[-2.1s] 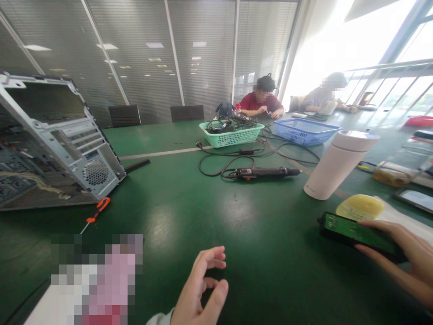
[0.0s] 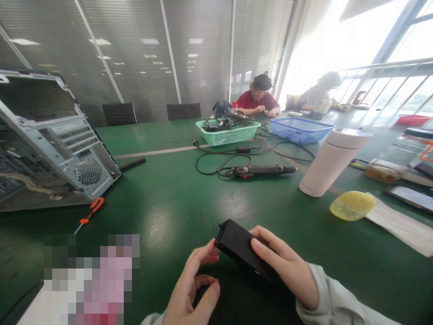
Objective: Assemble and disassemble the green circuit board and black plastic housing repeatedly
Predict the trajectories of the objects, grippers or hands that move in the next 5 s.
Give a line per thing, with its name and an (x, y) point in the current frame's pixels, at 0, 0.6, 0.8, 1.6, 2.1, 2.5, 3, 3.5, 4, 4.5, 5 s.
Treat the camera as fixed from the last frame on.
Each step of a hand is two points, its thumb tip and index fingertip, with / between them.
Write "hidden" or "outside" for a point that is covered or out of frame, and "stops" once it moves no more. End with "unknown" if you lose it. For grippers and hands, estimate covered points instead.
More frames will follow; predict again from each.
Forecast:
green circuit board with display: hidden hidden hidden (243, 269) (242, 272) (237, 293) (207, 255) (200, 258) (202, 258) (203, 257) (208, 252)
black plastic housing: (248, 250) (248, 261) (251, 260) (242, 274) (244, 261) (239, 259) (253, 244) (254, 249) (300, 220) (365, 231) (375, 238)
left hand: (214, 279)/(212, 244) (217, 287)/(210, 244) (217, 282)/(217, 254) (216, 279)/(220, 262) (216, 284)/(217, 263) (217, 288)/(224, 272) (196, 263)/(198, 250) (186, 253)/(210, 255) (188, 253)/(210, 258) (188, 249)/(210, 252) (191, 257)/(198, 246)
right hand: (247, 238)/(243, 247) (245, 236)/(239, 271) (246, 247)/(245, 252) (244, 298)/(239, 255) (246, 274)/(238, 255) (257, 290)/(231, 270) (252, 257)/(242, 225) (258, 232)/(246, 240) (300, 225)/(294, 205) (367, 243)/(363, 219) (301, 241)/(288, 216)

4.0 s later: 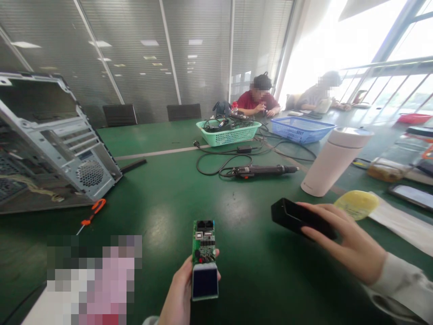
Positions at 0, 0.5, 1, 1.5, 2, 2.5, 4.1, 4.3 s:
green circuit board with display: (205, 259) (205, 258) (211, 253) (222, 268) (234, 287) (241, 281) (368, 211) (381, 220)
black plastic housing: (303, 220) (369, 231) (381, 238) stops
left hand: (191, 254)/(213, 259) (191, 250)/(213, 253) (194, 258)/(200, 247) (222, 280)/(221, 263) (230, 306)/(229, 271) (231, 304)/(225, 267) (217, 282)/(227, 263) (217, 281)/(229, 267)
right hand: (303, 225)/(296, 205) (371, 243)/(366, 219) (304, 241)/(291, 216) (232, 312)/(224, 252) (232, 315)/(221, 263) (233, 301)/(229, 270) (357, 214)/(350, 200) (388, 213)/(374, 209)

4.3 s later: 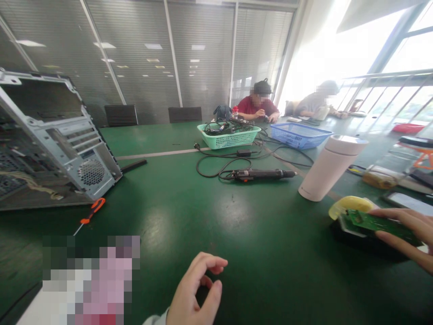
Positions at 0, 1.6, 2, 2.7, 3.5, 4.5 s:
green circuit board with display: (375, 225) hidden (328, 234) (238, 249) hidden (240, 265)
black plastic housing: (369, 241) hidden (326, 243) (240, 263) (250, 259) (242, 270)
left hand: (216, 282)/(228, 267) (213, 282)/(228, 271) (213, 282)/(228, 272) (211, 278)/(210, 243) (212, 280)/(212, 243) (216, 277)/(219, 254)

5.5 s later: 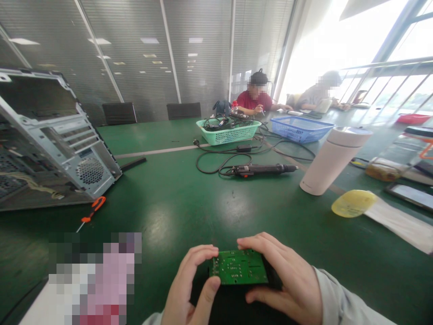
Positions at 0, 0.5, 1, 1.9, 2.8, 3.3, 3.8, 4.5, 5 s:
green circuit board with display: (239, 267) (241, 282) (229, 278) (202, 248) (206, 249) (208, 248) (204, 245) (233, 295) (233, 276)
black plastic housing: (247, 283) (267, 277) (266, 279) (264, 241) (345, 228) (355, 231) (367, 235) stops
left hand: (212, 276)/(216, 257) (245, 320)/(234, 270) (210, 264)/(221, 263) (193, 245)/(207, 243) (192, 245)/(204, 239) (196, 245)/(207, 243) (195, 245)/(202, 238) (228, 307)/(234, 273) (225, 294)/(218, 243)
right hand: (243, 293)/(238, 246) (257, 283)/(248, 249) (254, 296)/(238, 237) (258, 236)/(244, 248) (352, 230)/(341, 212) unknown

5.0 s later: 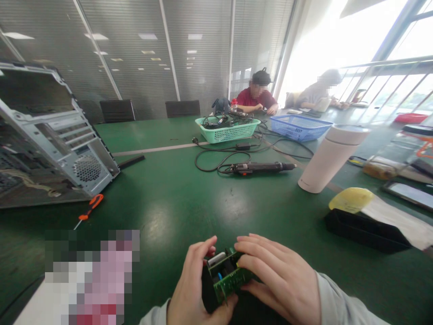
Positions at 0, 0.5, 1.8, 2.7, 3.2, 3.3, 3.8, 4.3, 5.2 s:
green circuit board with display: (230, 273) (250, 244) (256, 230) (367, 221) (367, 227) (364, 225) (360, 224) (350, 225) (232, 253)
black plastic housing: (365, 232) (365, 232) (365, 232) (365, 232) (365, 232) (365, 232) (358, 231) (347, 231) (231, 260)
left hand: (222, 290)/(216, 240) (217, 281)/(225, 249) (218, 277)/(231, 264) (218, 277)/(230, 264) (218, 277)/(230, 264) (218, 277)/(230, 264) (218, 278)/(230, 265) (219, 278)/(231, 265) (212, 265)/(211, 240)
right hand: (244, 285)/(235, 268) (254, 228)/(241, 245) (260, 236)/(252, 220) (368, 226)/(355, 210) (366, 232)/(351, 217) (364, 237)/(350, 215) (361, 237)/(353, 214) (353, 238)/(343, 220) (240, 269)/(232, 250)

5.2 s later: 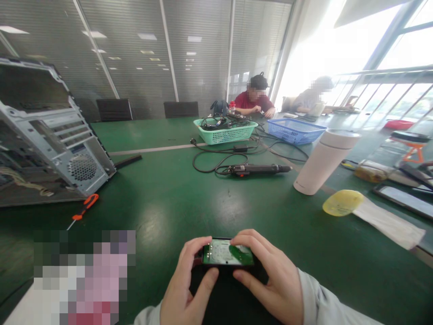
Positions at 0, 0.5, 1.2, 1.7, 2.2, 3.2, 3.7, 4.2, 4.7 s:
green circuit board with display: (229, 253) hidden hidden (238, 259) (240, 265) (215, 256) (205, 253) (205, 251) (203, 247)
black plastic housing: (229, 259) (246, 260) (240, 253) (238, 255) (242, 254) (252, 237) (254, 242) (253, 236) (341, 232)
right hand: (236, 269)/(229, 250) (244, 235)/(245, 265) (244, 246)/(236, 242) (248, 265)/(230, 246) (240, 273)/(235, 247) (247, 247)/(244, 216) (259, 222)/(247, 227) (254, 222)/(238, 243) (343, 236)/(334, 217)

